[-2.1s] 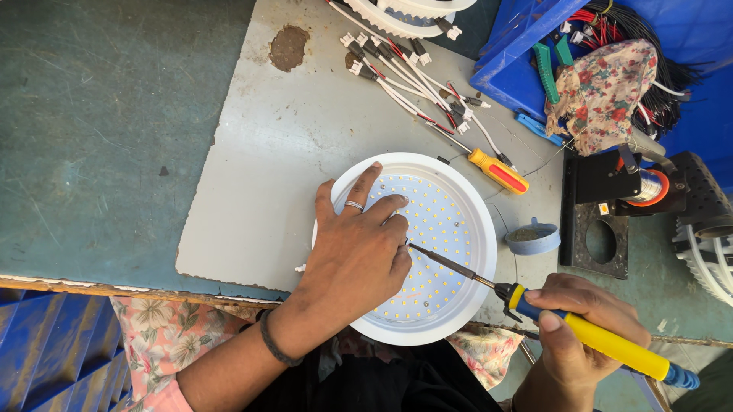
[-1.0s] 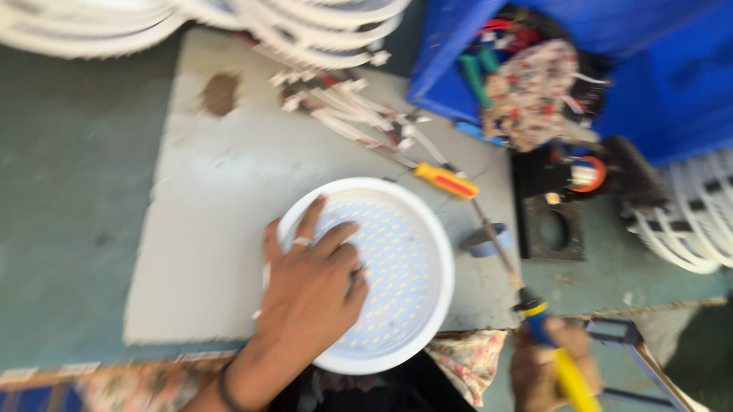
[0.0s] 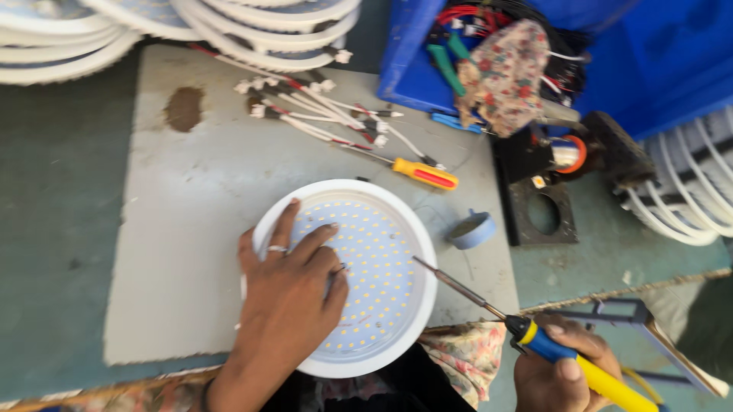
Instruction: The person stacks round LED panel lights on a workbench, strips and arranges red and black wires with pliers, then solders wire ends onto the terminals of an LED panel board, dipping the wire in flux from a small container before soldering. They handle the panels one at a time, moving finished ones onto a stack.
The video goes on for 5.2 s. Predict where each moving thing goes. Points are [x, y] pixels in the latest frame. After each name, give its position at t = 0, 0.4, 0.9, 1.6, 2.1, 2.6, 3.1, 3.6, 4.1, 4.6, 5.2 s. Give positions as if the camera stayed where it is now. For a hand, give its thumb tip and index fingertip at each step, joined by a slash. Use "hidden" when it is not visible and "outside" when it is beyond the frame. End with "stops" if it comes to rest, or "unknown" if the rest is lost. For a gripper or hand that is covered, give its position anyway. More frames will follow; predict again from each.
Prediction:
yellow and blue soldering iron: [555, 353] [523, 285] [522, 285] [529, 281] [525, 280] [530, 277] [527, 277] [500, 377] [484, 374] [547, 308] [537, 293]
left hand: [338, 278]/[329, 275] [349, 274]/[342, 267] [355, 278]/[349, 271] [354, 274]/[348, 268] [354, 274]/[348, 269] [354, 274]/[350, 266] [354, 274]/[349, 267] [346, 281]/[336, 279] [339, 282]/[330, 280] [351, 284]/[345, 281] [356, 287]/[351, 279]
right hand: [565, 365]/[554, 341] [533, 284]/[521, 275] [533, 281]/[521, 274] [540, 283]/[530, 272] [537, 277]/[528, 268] [541, 277]/[534, 267] [543, 274]/[537, 263] [492, 373]/[499, 361] [478, 368]/[488, 358] [562, 313]/[548, 298] [550, 291]/[540, 286]

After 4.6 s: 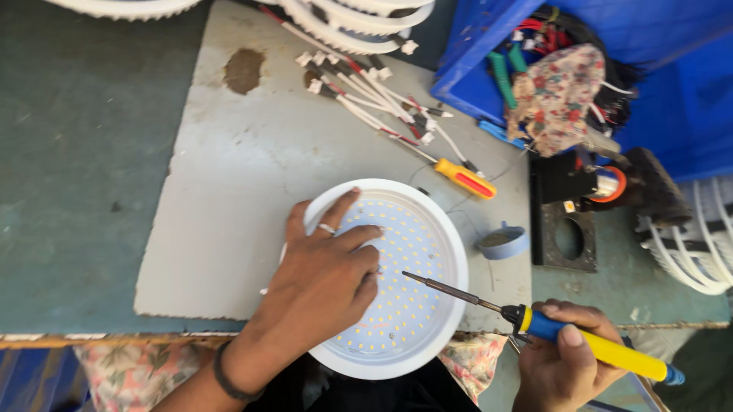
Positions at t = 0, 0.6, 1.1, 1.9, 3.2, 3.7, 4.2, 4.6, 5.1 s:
yellow and blue soldering iron: [557, 332] [549, 315] [560, 321] [549, 315] [551, 315] [545, 314] [551, 317] [540, 318] [552, 331]
right hand: [571, 339]/[558, 322] [563, 315]/[553, 309] [577, 323]/[568, 312] [561, 318]/[553, 309] [564, 320]/[554, 306] [556, 321]/[547, 306] [566, 324]/[553, 308] [549, 323]/[542, 307] [564, 337]/[551, 320]

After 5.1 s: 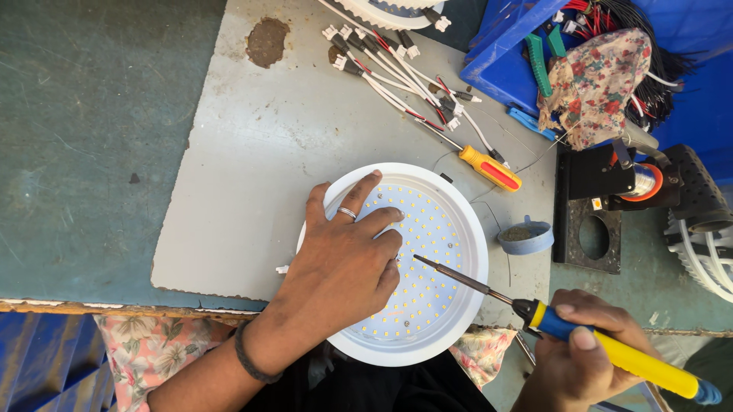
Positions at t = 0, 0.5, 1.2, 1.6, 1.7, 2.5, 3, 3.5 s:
yellow and blue soldering iron: [568, 330] [539, 320] [531, 313] [539, 308] [534, 305] [540, 315] [538, 312] [529, 313]
left hand: [390, 263]/[386, 251] [385, 262]/[378, 254] [381, 264]/[373, 262] stops
right hand: [580, 336]/[568, 318] [550, 322]/[542, 306] [540, 307]/[529, 300] [549, 300]/[535, 295] [543, 297]/[530, 293] [551, 312]/[539, 303] [549, 308]/[537, 300] [541, 312]/[529, 301]

